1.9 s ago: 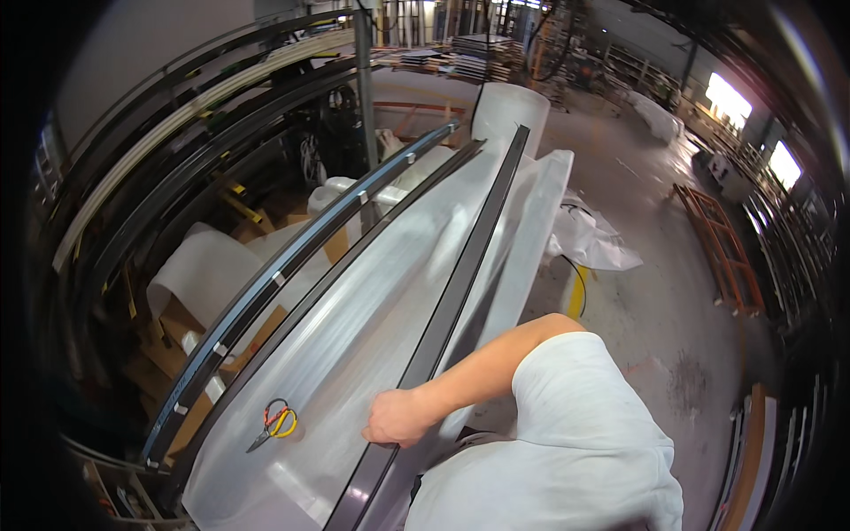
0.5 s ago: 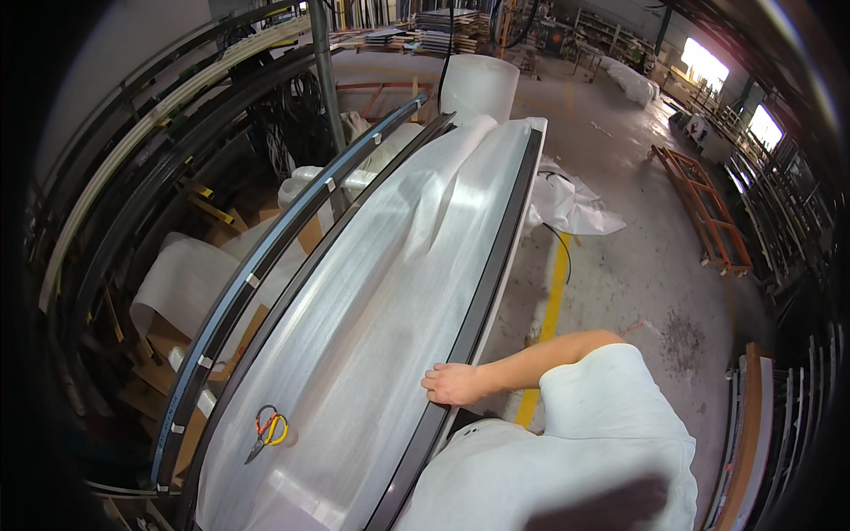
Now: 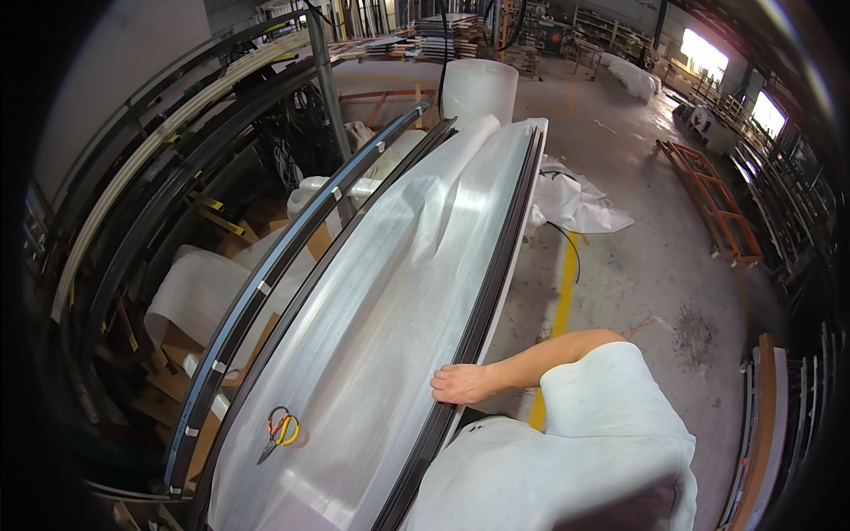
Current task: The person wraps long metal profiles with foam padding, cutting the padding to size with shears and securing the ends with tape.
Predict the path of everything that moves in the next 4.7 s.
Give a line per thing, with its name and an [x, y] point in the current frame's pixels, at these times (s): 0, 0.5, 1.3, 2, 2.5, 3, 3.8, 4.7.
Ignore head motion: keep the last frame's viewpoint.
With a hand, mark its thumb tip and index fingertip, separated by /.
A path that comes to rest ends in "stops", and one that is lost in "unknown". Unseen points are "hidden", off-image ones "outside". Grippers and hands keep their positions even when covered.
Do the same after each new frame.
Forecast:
long dark grey metal profile: [465, 353] [466, 345] [461, 340] [470, 341] [473, 340] [474, 334] [453, 327] [445, 339]
long dark grey metal profile: [474, 354] [475, 346] [474, 342] [475, 345] [476, 343] [478, 336] stops
left hand: outside outside/[368, 530] outside outside outside outside outside/[358, 517] [377, 528]/[360, 518]
right hand: [454, 402]/[447, 395] [448, 406]/[441, 393] [457, 403]/[432, 393] [461, 404]/[440, 397] [461, 398]/[437, 392] [466, 400]/[441, 394] [445, 381]/[428, 378] [442, 380]/[431, 376]

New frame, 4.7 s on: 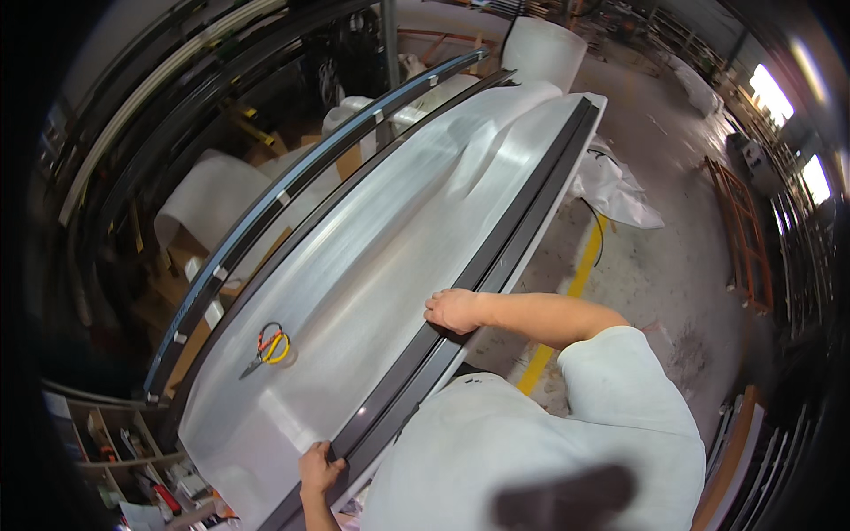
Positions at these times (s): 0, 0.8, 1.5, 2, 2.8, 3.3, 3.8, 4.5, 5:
long dark grey metal profile: [464, 283] [434, 327] [406, 368] [406, 368] [477, 271] [501, 227] [533, 177] [554, 151] [555, 152]
long dark grey metal profile: [490, 285] [453, 342] [425, 382] [425, 382] [497, 296] [490, 243] [490, 243] [513, 223] [528, 225]
white foam padding sheet: [379, 259] [379, 259] [353, 305] [388, 311] [498, 149] stops
left hand: [344, 464]/[330, 449] [358, 427]/[343, 422] [377, 385]/[370, 361] [385, 394]/[379, 369] [409, 330]/[402, 320] [434, 339]/[418, 323] [516, 222]/[500, 215] [570, 177]/[560, 162] [572, 174]/[560, 160]
right hand: [449, 324]/[439, 318] [469, 343]/[458, 327] [442, 379]/[405, 349] [443, 384]/[406, 355] [489, 312]/[510, 289] [508, 290]/[519, 264] [553, 205]/[557, 194] [615, 168]/[615, 171] [598, 123]/[595, 118]

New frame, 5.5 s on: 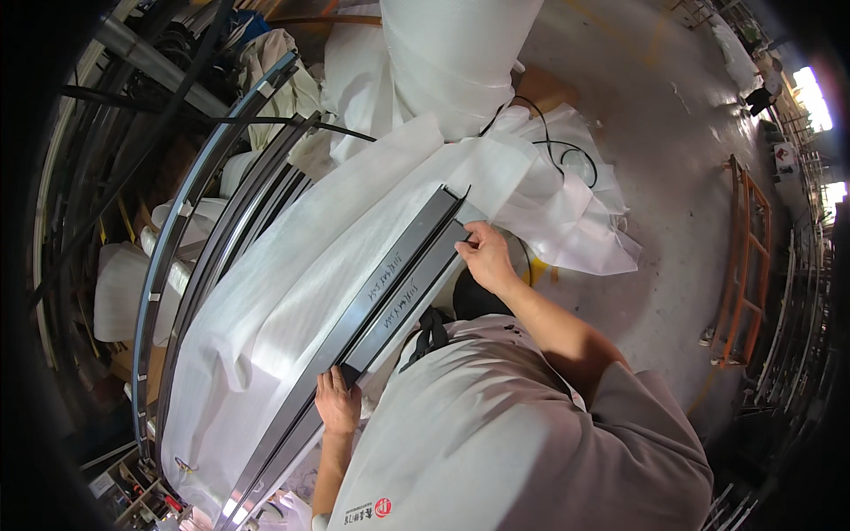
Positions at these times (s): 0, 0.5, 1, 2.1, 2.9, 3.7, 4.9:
long dark grey metal profile: [353, 364] [357, 378] [353, 385] [346, 388] [351, 384] [338, 405] [319, 418]
left hand: [353, 389]/[336, 364] [356, 391]/[339, 370] [366, 382]/[345, 354] [365, 374]/[350, 372] [373, 376]/[350, 354] [330, 425]/[321, 417] [348, 401]/[339, 396]
right hand: [460, 246]/[467, 231] [463, 245]/[470, 242] [465, 249]/[463, 246] [466, 247]/[460, 245] [465, 243]/[459, 243] [449, 232]/[447, 228] [486, 212]/[480, 210]

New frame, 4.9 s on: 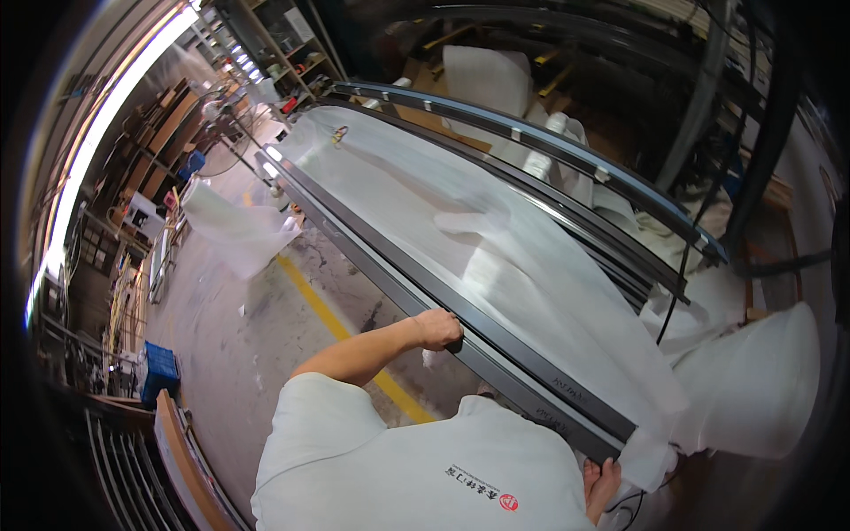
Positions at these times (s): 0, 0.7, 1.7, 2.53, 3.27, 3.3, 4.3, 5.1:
long dark grey metal profile: [414, 269] [414, 269] [414, 269] [515, 343] [515, 343] [515, 343] [430, 286] [421, 213]
long dark grey metal profile: [401, 295] [467, 343] [489, 358] [493, 364] [493, 365] [493, 365] [416, 306] [406, 230]
left hand: [443, 343]/[447, 335] [434, 333]/[450, 321] [450, 346]/[468, 328] [489, 347]/[503, 333] [488, 344]/[497, 330] [488, 344]/[496, 330] [507, 360]/[517, 340] [364, 391]/[364, 386]
right hand: [611, 459]/[610, 453] [599, 452]/[602, 452] [609, 454]/[622, 455] [612, 439]/[621, 439] [615, 429]/[623, 437] [615, 429]/[622, 437] [566, 422]/[596, 392] [431, 362]/[436, 332]

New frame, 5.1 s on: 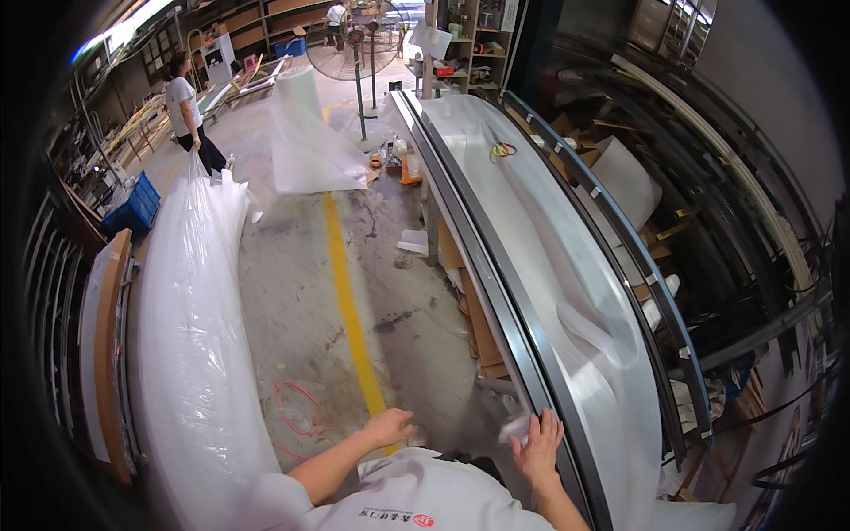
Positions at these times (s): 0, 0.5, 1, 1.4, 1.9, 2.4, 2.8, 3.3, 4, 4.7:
white foam padding sheet: [558, 259] [558, 259] [558, 259] [558, 259] [558, 259] [558, 259] [453, 113] [457, 116] [460, 130] [461, 112]
left hand: [412, 429]/[410, 421] [370, 359]/[366, 360] [325, 277]/[323, 281] [321, 210]/[319, 213] [347, 133]/[346, 135] [414, 94]/[415, 96] [418, 120]/[417, 122] [426, 119]/[423, 124] [415, 133]/[411, 137] [437, 118]/[437, 122]
right hand: [513, 441]/[535, 418] [451, 302]/[462, 283] [420, 169]/[426, 159] [418, 145]/[420, 137] [406, 133]/[412, 125] [399, 118]/[407, 116] [400, 114]/[406, 115] [401, 114]/[406, 115] [405, 112]/[418, 113] [406, 113]/[421, 114]

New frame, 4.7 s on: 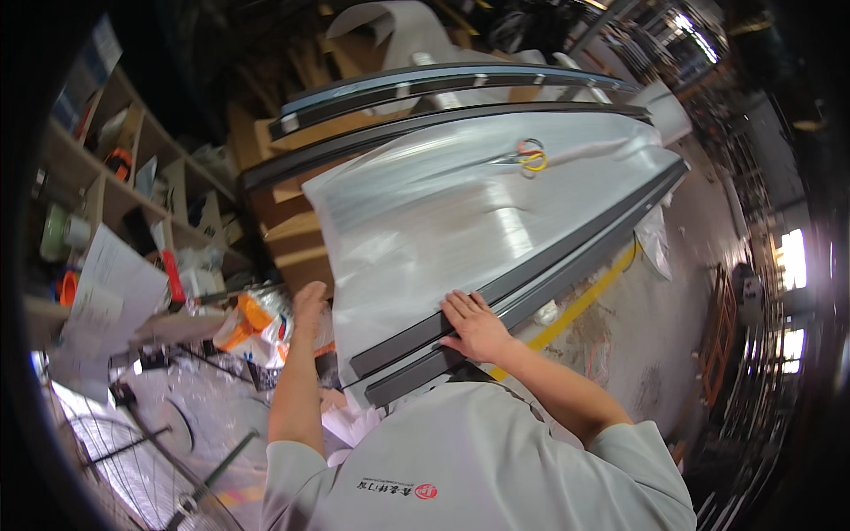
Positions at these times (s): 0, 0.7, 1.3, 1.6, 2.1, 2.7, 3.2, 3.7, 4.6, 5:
white foam padding sheet: [498, 206] [528, 185] [529, 171] [533, 165] [536, 177] [518, 185] [514, 217] [520, 222] [529, 320] [520, 307]
shears with yellow and orange handles: [525, 157] [525, 157] [521, 159] [533, 137] [451, 105] [445, 120] [456, 116] stops
left hand: [323, 285]/[328, 285] [327, 188]/[306, 175] [318, 198]/[310, 193] [310, 190]/[306, 192] [318, 253]/[311, 251] [315, 249]/[309, 252] [303, 247]/[286, 256] [276, 317]/[267, 312] [389, 475]/[387, 463] [392, 457]/[372, 450]
right hand: [446, 338]/[447, 303] [534, 192]/[538, 166] [534, 171]/[524, 148] [548, 147]/[537, 122] [461, 114]/[449, 100] [460, 128]/[452, 110] [475, 208]/[465, 206] [516, 212]/[507, 208] [593, 362]/[585, 356] [534, 371]/[526, 356]

